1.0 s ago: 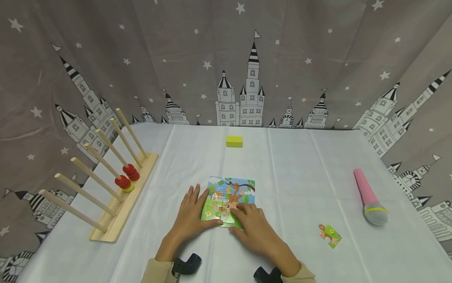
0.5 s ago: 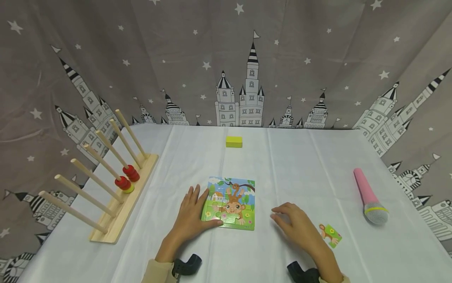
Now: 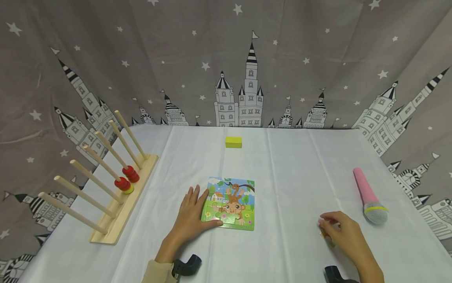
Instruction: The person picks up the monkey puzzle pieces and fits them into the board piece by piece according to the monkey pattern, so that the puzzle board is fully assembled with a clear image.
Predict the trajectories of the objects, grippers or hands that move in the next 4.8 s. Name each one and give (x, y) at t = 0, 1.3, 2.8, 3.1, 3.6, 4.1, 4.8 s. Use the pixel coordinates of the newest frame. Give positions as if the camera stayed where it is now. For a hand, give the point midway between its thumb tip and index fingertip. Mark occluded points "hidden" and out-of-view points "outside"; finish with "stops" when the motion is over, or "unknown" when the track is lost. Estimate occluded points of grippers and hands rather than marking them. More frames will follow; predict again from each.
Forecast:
green monkey puzzle piece: (329, 235) (329, 234) (330, 239) (323, 235) (281, 217) (252, 212) (244, 215)
right hand: (310, 218) (317, 234) (316, 236) (312, 231) (275, 216) (247, 209) (238, 212)

